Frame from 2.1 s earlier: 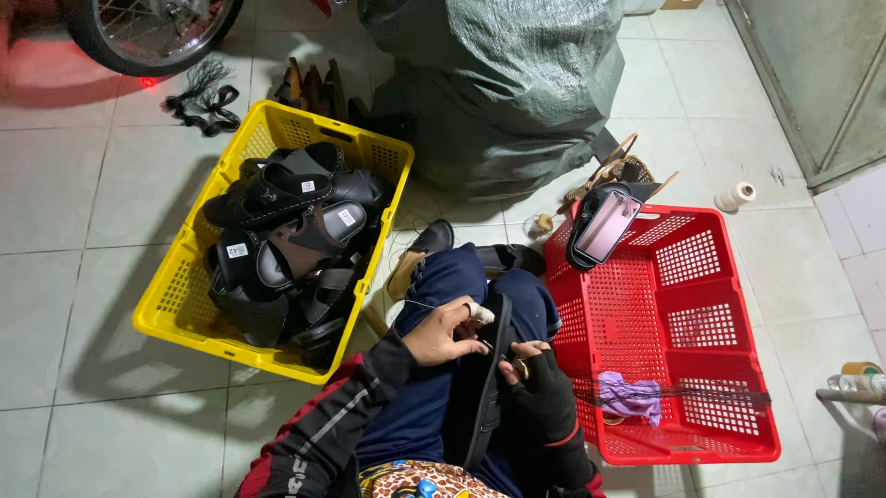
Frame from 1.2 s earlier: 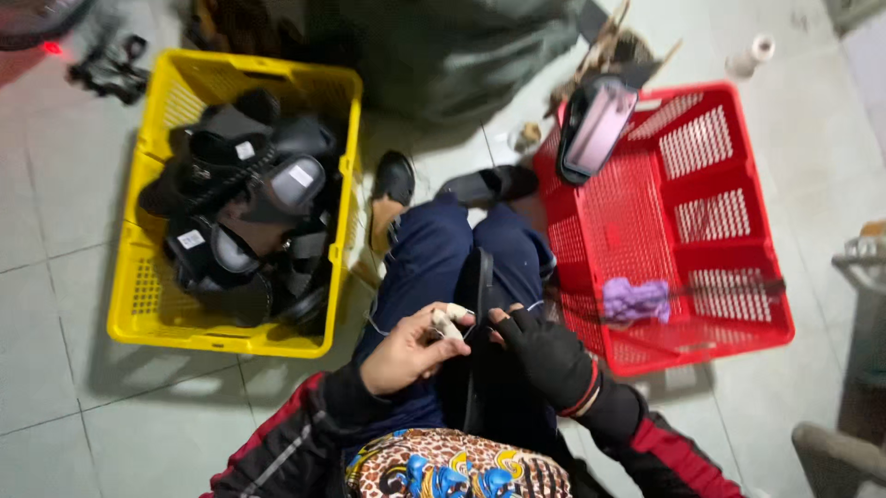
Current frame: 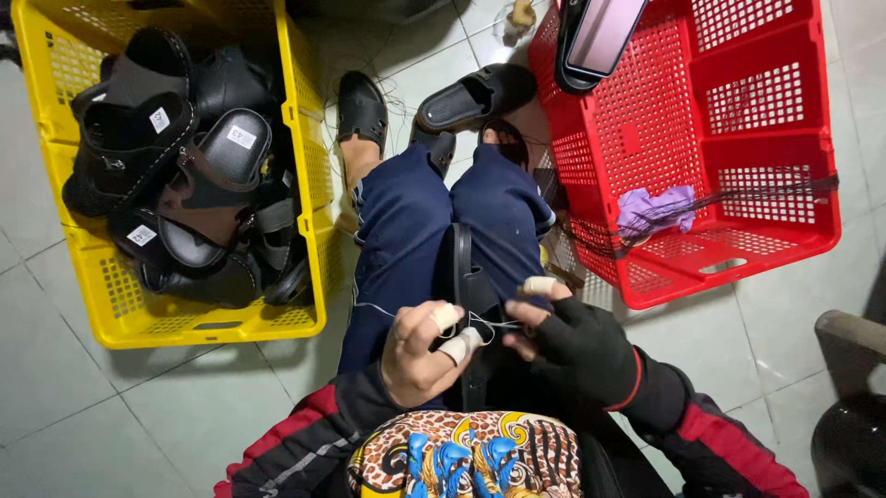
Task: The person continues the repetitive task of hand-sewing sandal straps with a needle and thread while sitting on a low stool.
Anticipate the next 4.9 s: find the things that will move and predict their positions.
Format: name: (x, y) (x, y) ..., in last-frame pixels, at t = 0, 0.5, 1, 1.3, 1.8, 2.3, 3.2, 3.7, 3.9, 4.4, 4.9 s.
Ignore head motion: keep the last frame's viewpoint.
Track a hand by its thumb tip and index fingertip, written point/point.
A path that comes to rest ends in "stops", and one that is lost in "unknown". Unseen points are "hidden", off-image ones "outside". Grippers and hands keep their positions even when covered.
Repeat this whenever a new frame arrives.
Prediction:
black sandal: (471, 315) (471, 301) (469, 309) (471, 302) (470, 304) (467, 304) (463, 298) (470, 299) (457, 296) (463, 292) (465, 282)
white sewing thread: (485, 325) (480, 329) (485, 320) (477, 312) (433, 283) (388, 251) (351, 299) (370, 313) (497, 310) (478, 303) (473, 295)
sewing awl needle: (512, 326) (519, 348) (507, 318) (528, 359) hidden hidden (483, 301) hidden hidden hidden (509, 339)
left hand: (477, 347)/(469, 341) (486, 376)/(485, 376) (464, 337)/(430, 333) (412, 287)/(437, 297) (394, 236)/(368, 197) (459, 326)/(445, 264) (448, 354)/(434, 347) (468, 318)/(454, 305) (475, 320)/(483, 282) (471, 331)/(451, 330) (441, 291)/(430, 307)
right hand: (511, 342)/(514, 311) (503, 366)/(497, 335) (513, 346)/(515, 284) (522, 359)/(501, 338) (512, 339)/(495, 309) (514, 326)/(488, 299) (498, 324)/(500, 302) (539, 336)/(506, 304) (574, 343)/(529, 314) (590, 311)/(585, 302) (510, 344)/(500, 317)

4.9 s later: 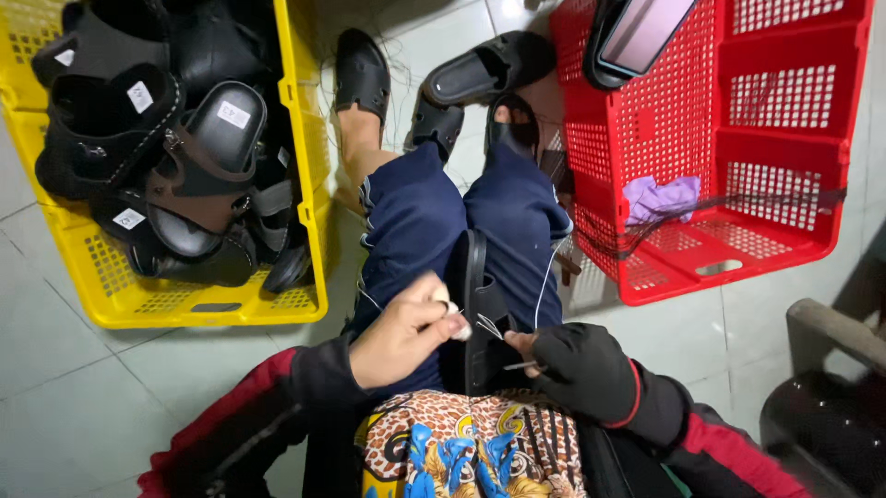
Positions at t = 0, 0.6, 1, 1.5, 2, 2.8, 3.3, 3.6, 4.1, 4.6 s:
white sewing thread: (489, 326) (444, 291) (446, 292) (395, 261) (364, 318) (488, 323) (492, 317) (500, 317) (495, 319) (447, 278)
sewing awl needle: (521, 365) hidden hidden hidden (498, 317) (504, 321) (506, 318) (518, 334) (539, 365) (526, 339)
left hand: (460, 332)/(448, 343) (397, 216)/(368, 206) (472, 326)/(461, 265) (482, 334)/(468, 275) (463, 339)/(465, 331) (483, 341)/(477, 339) (490, 342)/(467, 343) (483, 353)/(451, 321) (462, 290)/(495, 293) (401, 227)/(396, 179)
right hand: (521, 371)/(512, 342) (524, 337)/(499, 303) (520, 335)/(504, 311) (500, 329)/(492, 305) (507, 324)/(506, 306) (541, 348)/(517, 328) (539, 345)/(515, 322) (696, 266)/(692, 250) (531, 362)/(508, 338) (529, 329)/(507, 300)

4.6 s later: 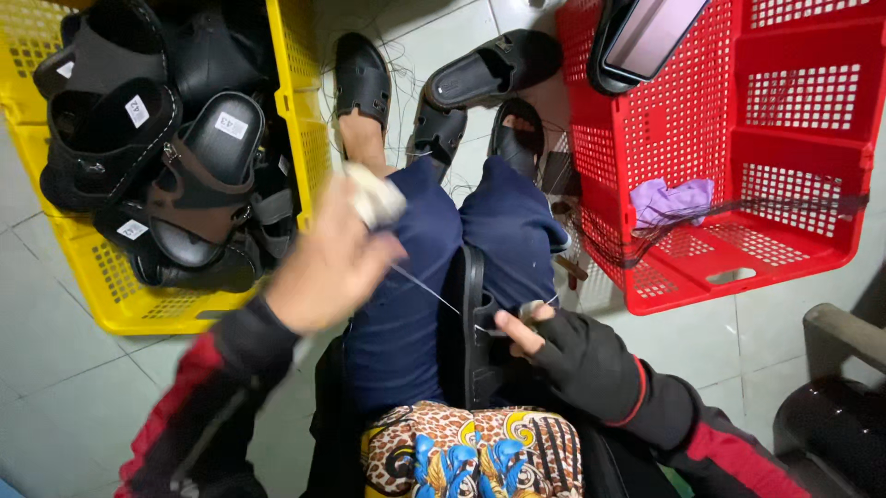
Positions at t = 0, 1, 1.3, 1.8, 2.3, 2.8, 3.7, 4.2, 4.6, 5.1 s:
white sewing thread: (443, 300) (375, 300) (479, 321) (513, 326) (489, 337) (495, 337) (392, 270) (468, 309) (389, 322) (504, 323)
sewing awl needle: (523, 362) (503, 313) (501, 329) (510, 342) (521, 357) (532, 372) (502, 332) (485, 310) (494, 331) (506, 359)
left hand: (396, 249)/(391, 202) (485, 354)/(450, 349) (461, 338)/(468, 320) (493, 337)/(494, 311) (480, 368)/(466, 364) (458, 329)/(461, 342) (483, 346)/(465, 280) (464, 333)/(461, 316) (505, 345)/(489, 319) (483, 348)/(487, 347)
right hand: (527, 351)/(504, 324) (517, 338)/(519, 319) (509, 348)/(517, 325) (574, 360)/(531, 326) (574, 368)/(553, 349) (536, 377)/(514, 347) (514, 333)/(496, 308) (500, 338)/(505, 311) (561, 339)/(516, 319) (537, 371)/(513, 350)

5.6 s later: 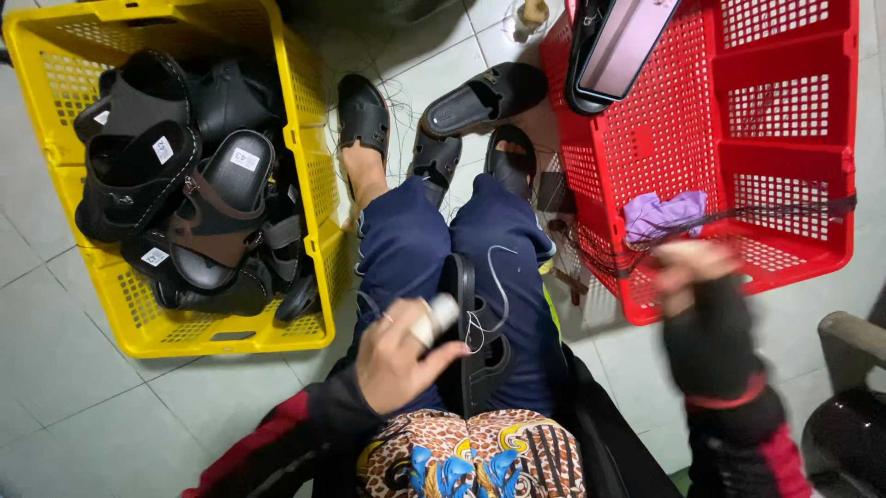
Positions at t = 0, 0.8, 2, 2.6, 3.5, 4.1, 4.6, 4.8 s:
black sandal: (475, 338) (484, 333) (474, 325) (475, 325) (492, 352) (491, 357) (480, 333) (484, 328)
white sewing thread: (485, 321) (497, 318) (460, 316) (464, 299) (509, 362) (491, 328) (455, 271) (453, 259)
sewing awl needle: (504, 357) (520, 363) (488, 299) (497, 320) (516, 361) (506, 327) (537, 334) (530, 315)
left hand: (473, 354)/(431, 332) (467, 256)/(479, 283) (477, 338)/(448, 322) (477, 318)/(466, 285) (507, 384)/(484, 383) (476, 353)/(436, 345) (433, 187)/(457, 216) (416, 126)/(423, 160)
right hand: (671, 271)/(673, 255) (504, 351)/(526, 361) (502, 318)/(503, 297) (559, 331)/(531, 298) (507, 366)/(490, 345) (528, 345)/(506, 310) (513, 342)/(494, 326) (505, 323)/(496, 303)

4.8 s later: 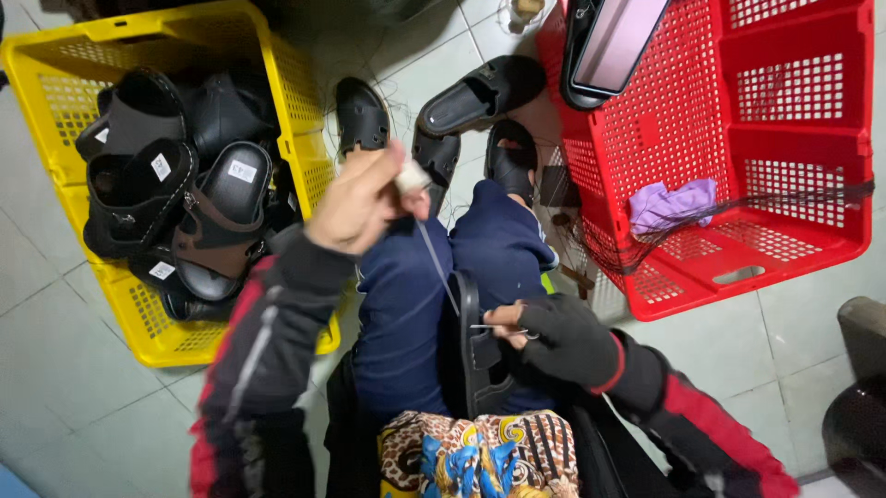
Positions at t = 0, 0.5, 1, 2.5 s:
black sandal: (478, 346) (479, 366) (459, 364) (452, 353)
white sewing thread: (443, 279) (390, 278) (336, 354) (465, 367)
sewing awl needle: (523, 332) hidden hidden (488, 402)
left hand: (400, 152)/(410, 183) (472, 356)/(457, 311) (472, 448)/(456, 415) (449, 404)/(448, 401)
right hand: (499, 341)/(489, 320) (525, 360)/(488, 314) (496, 407)/(488, 372) (514, 410)/(488, 390)

